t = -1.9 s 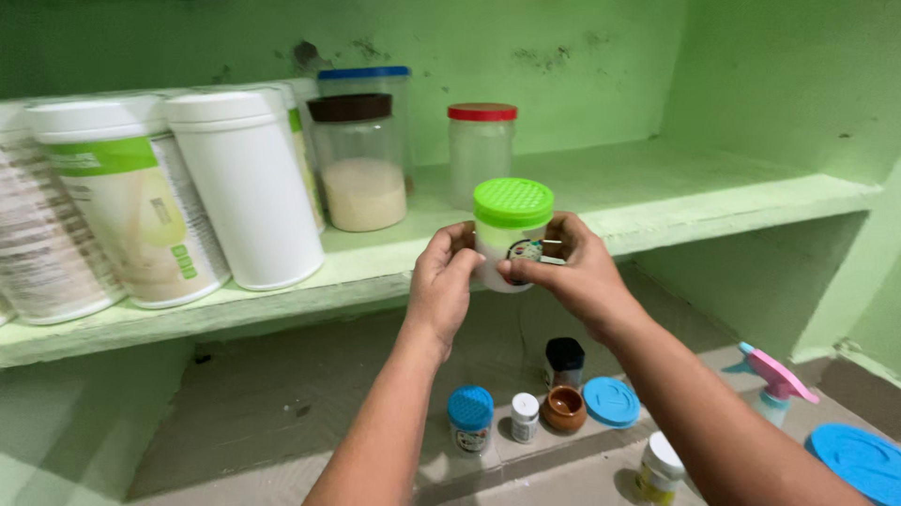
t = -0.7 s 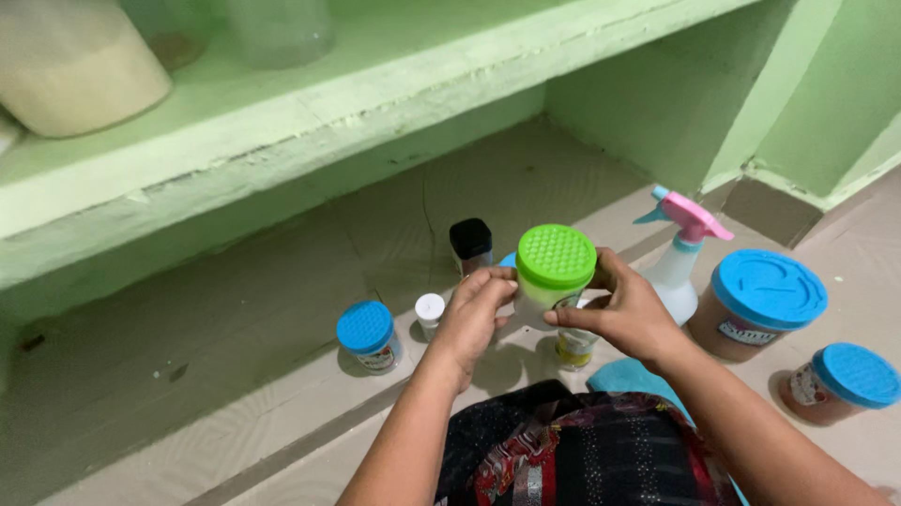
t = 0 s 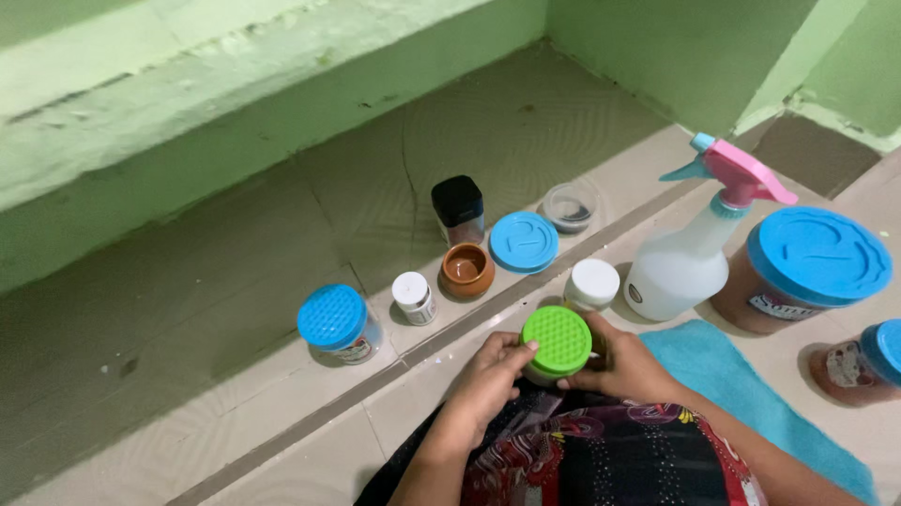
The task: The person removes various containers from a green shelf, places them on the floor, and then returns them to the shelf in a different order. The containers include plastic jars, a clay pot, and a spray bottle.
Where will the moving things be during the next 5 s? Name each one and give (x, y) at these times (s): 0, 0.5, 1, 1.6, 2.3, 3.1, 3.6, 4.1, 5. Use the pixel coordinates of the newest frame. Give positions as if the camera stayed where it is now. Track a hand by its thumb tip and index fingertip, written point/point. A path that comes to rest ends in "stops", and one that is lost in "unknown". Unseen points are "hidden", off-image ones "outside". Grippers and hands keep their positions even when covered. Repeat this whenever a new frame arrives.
small jar with green lid: (553, 349) (543, 309) (541, 300) (527, 305) stops
left hand: (532, 342)/(524, 341) (523, 313)/(515, 296) (521, 303)/(502, 285) (530, 227)/(519, 200) outside outside outside outside outside
right hand: (564, 387)/(561, 308) (546, 339)/(557, 279) (557, 334)/(568, 282) (552, 245)/(565, 184) outside outside outside outside outside

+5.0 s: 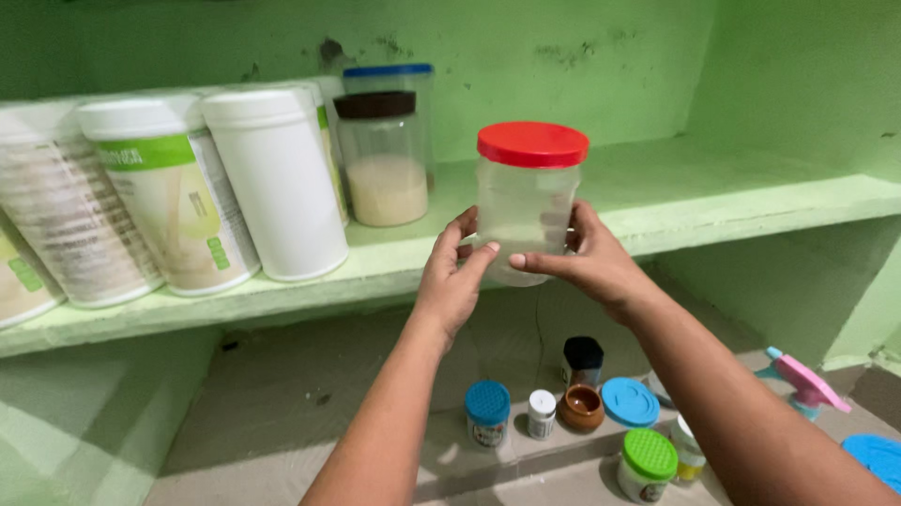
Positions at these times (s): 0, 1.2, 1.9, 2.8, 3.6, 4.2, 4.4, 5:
clear jar with red lid: (528, 202) (572, 456) (578, 449) (586, 465) (574, 455) stops
left hand: (493, 247)/(475, 210) (552, 478)/(534, 445) (577, 485)/(552, 446) outside/(554, 481) (571, 450)/(547, 403) (506, 337)/(483, 288) (463, 312)/(440, 267) (324, 292)/(272, 259)
right hand: (518, 261)/(545, 203) outside/(584, 424) (580, 484)/(590, 406) outside/(600, 437) (575, 454)/(571, 394) (512, 344)/(499, 285) (471, 319)/(458, 260) (342, 298)/(351, 240)

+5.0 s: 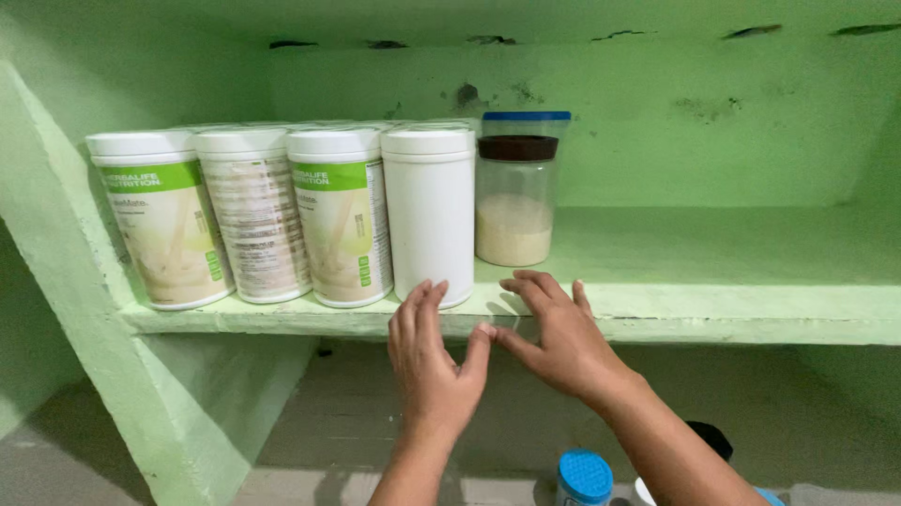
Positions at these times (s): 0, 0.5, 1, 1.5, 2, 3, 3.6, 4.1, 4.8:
plain white canister: (431, 215) (432, 215) (446, 222) (491, 250) (568, 338) outside outside outside outside
left hand: (481, 327)/(439, 286) (437, 294)/(382, 252) (443, 320)/(397, 273) (478, 345)/(430, 286) (530, 425)/(488, 348) outside outside outside outside
right hand: (494, 335)/(506, 279) (430, 296)/(468, 224) (444, 305)/(476, 249) (494, 341)/(517, 268) (554, 442)/(574, 346) outside outside outside outside

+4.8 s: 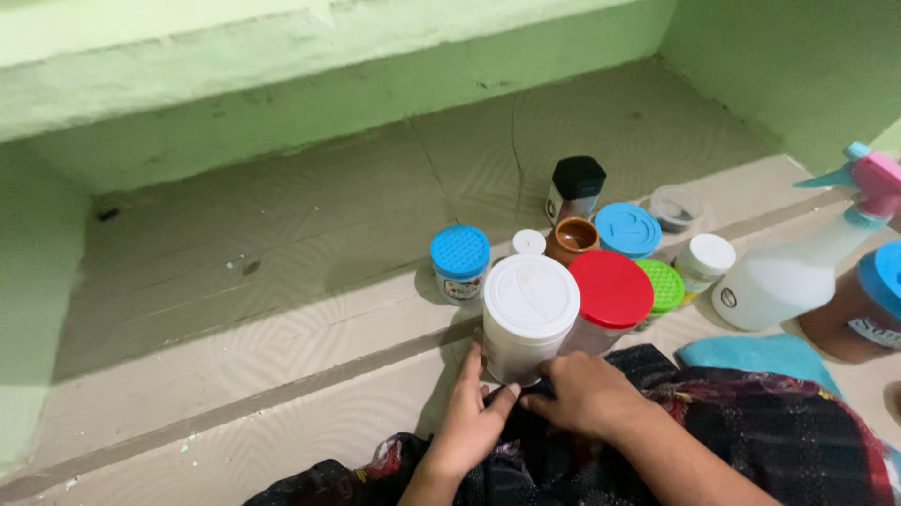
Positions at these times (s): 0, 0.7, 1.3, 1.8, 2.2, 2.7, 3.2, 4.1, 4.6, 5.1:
plain white canister: (527, 318) (508, 320) stops
Herbalife canister with green band: outside outside outside outside outside outside outside (229, 296) (382, 378) (398, 393)
left hand: (514, 388)/(479, 335) (467, 339)/(447, 283) outside outside outside outside outside (252, 393)/(203, 295) (374, 418)/(359, 352) (380, 421)/(376, 366)
right hand: (528, 406)/(549, 387) (492, 324)/(495, 271) outside outside outside outside outside (325, 393)/(358, 271) (427, 415)/(435, 359) (450, 417)/(451, 381)

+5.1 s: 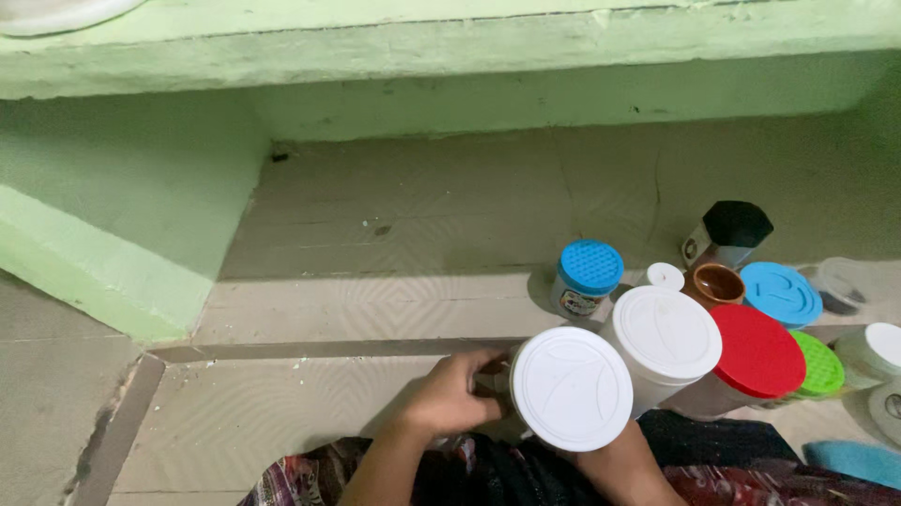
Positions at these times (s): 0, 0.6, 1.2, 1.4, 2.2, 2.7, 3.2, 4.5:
Herbalife canister with green band: (565, 392) (566, 364) (547, 383) stops
left hand: (495, 412)/(495, 360) (530, 413)/(510, 364) (517, 397)/(491, 338) (506, 395)/(482, 330) (318, 160)/(273, 91) outside outside outside
right hand: (555, 433)/(561, 398) (552, 431)/(575, 399) (521, 462)/(535, 413) (525, 455)/(532, 374) (406, 142)/outside (101, 29)/outside outside outside

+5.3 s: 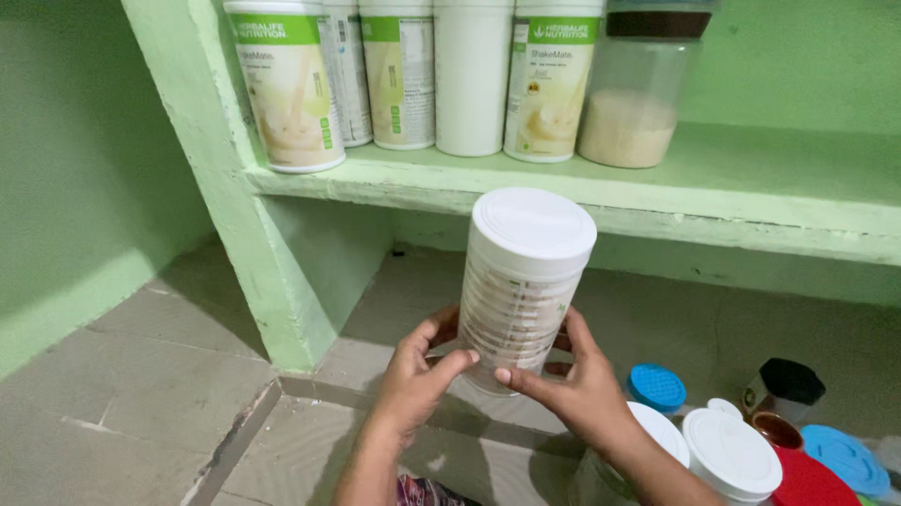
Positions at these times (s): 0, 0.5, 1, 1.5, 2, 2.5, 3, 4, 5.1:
white canister with text label: (518, 291) (538, 390) (543, 443) (543, 467) (550, 465) (548, 458) (542, 441) hidden hidden
left hand: (472, 353)/(465, 305) (471, 379)/(494, 376) (487, 405)/(486, 415) (502, 421)/(504, 436) (500, 432)/(501, 437) (498, 422)/(501, 426) (490, 393)/(489, 370) (405, 256)/(397, 220) (257, 132)/(224, 112)
right hand: (504, 376)/(545, 305) (506, 453)/(547, 401) (526, 495)/(574, 442) outside/(571, 469) outside/(575, 489) outside/(581, 469) (547, 473)/(598, 418) (451, 265)/(486, 193) (286, 144)/(326, 101)

